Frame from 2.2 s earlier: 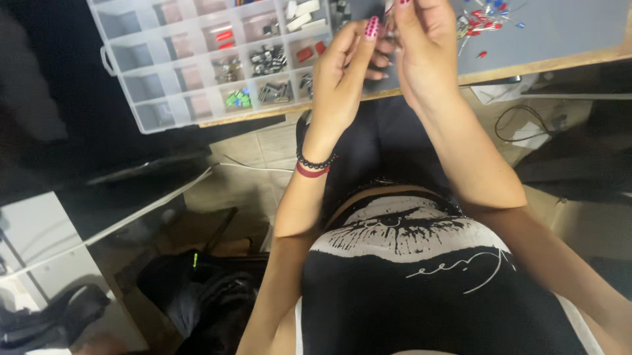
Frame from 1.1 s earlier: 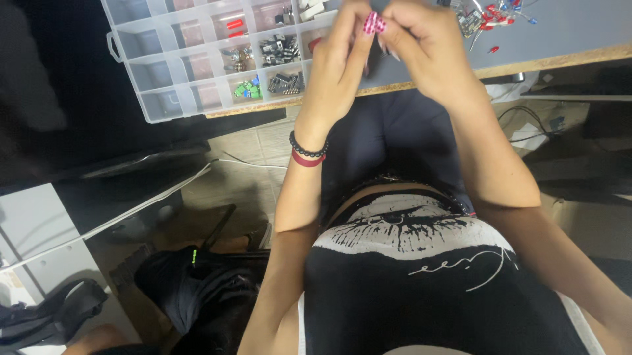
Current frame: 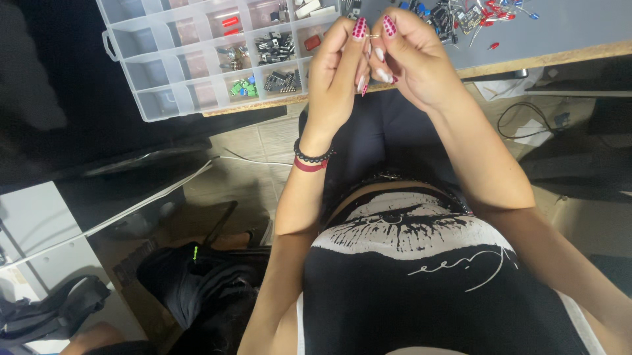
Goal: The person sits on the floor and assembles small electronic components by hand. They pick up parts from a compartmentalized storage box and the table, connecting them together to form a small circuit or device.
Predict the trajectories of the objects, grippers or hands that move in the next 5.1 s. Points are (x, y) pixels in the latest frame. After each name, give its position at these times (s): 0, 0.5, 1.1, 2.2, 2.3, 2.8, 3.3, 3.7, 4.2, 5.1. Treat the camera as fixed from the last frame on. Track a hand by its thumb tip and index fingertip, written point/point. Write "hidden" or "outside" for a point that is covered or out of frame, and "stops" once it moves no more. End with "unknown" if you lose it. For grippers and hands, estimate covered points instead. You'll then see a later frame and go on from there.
small electronic component with wire leads: (373, 35) (364, 37) (362, 46) (370, 44) (372, 41) (362, 34) (375, 38) (375, 37) hidden hidden
left hand: (359, 32)/(366, 55) (342, 37)/(349, 38) (348, 40)/(353, 71) (358, 44)/(365, 64) (362, 47)/(368, 47) (350, 45)/(358, 35) (361, 48)/(366, 39) (364, 46)/(377, 45) (369, 53)/(370, 52) (355, 69)/(364, 86)
right hand: (384, 28)/(381, 53) (376, 24)/(376, 49) (372, 39)/(377, 63) (377, 37)/(381, 59) (381, 33)/(384, 58) (386, 38)/(380, 69) (384, 11)/(399, 40) (383, 26)/(386, 58) (383, 29)/(391, 66) (377, 57)/(381, 79)

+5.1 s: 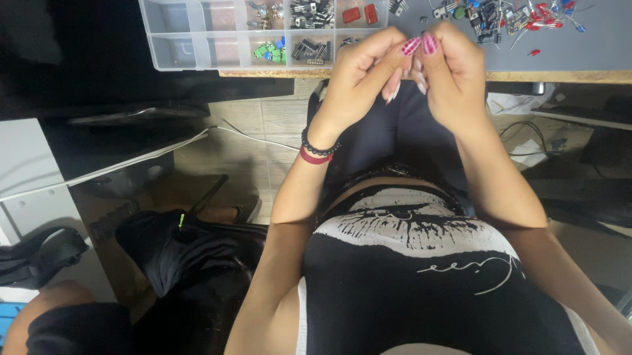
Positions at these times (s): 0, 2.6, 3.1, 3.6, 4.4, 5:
small electronic component with wire leads: hidden (442, 21) (441, 17) outside hidden hidden
left hand: (406, 48)/(408, 68) (433, 30)/(435, 33) (434, 28)/(433, 31) (444, 3)/outside outside/(422, 23) (412, 3)/(397, 35)

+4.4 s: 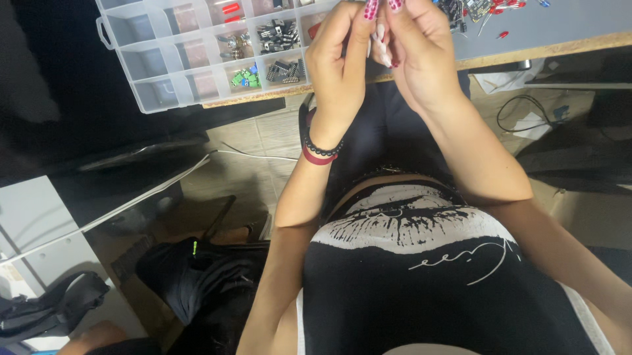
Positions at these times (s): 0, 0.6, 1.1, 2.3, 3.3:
left hand: (366, 12)/(375, 36) (362, 20)/(356, 50) (369, 29)/(344, 51) (370, 32)/(371, 3) (386, 28)/(390, 16)
right hand: (393, 1)/(384, 33) (374, 15)/(378, 48) (371, 33)/(395, 52) (388, 13)/(389, 44) (400, 3)/outside

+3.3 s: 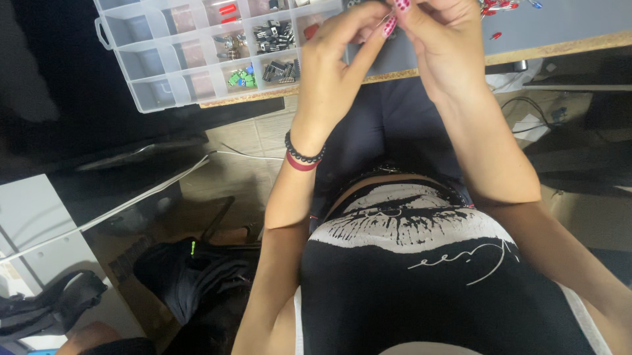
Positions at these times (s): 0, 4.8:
small electronic component with wire leads: (386, 17) (406, 11)
left hand: (384, 29)/(387, 17) (394, 31)/(402, 12)

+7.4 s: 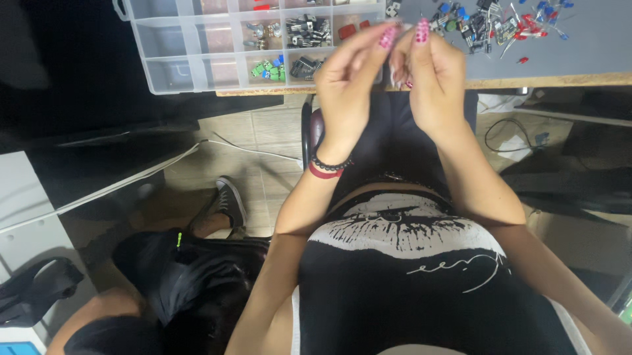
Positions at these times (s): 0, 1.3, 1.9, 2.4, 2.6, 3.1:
small electronic component with wire leads: (406, 26) hidden (392, 52) hidden hidden hidden
left hand: (387, 47)/(387, 28) (389, 59)/(386, 20) (378, 56)/(389, 44) (377, 53)/(389, 22) (401, 61)/(408, 21) (386, 61)/(395, 25)
right hand: (418, 39)/(395, 69) (388, 68)/(390, 43) (402, 58)/(406, 54) (420, 38)/(413, 40) (433, 32)/(415, 58) (408, 17)/(392, 60)

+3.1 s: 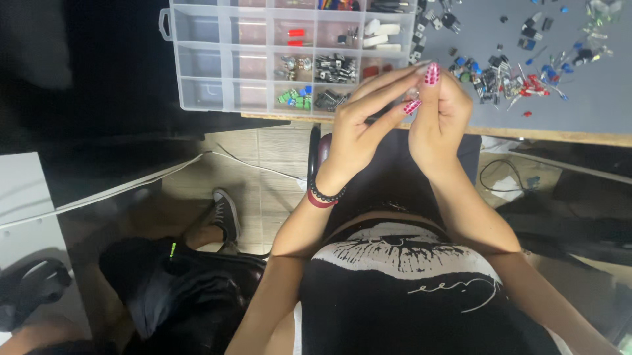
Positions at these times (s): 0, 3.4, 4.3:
left hand: (409, 106)/(420, 76) (431, 90)/(438, 67) (395, 93)/(401, 71)

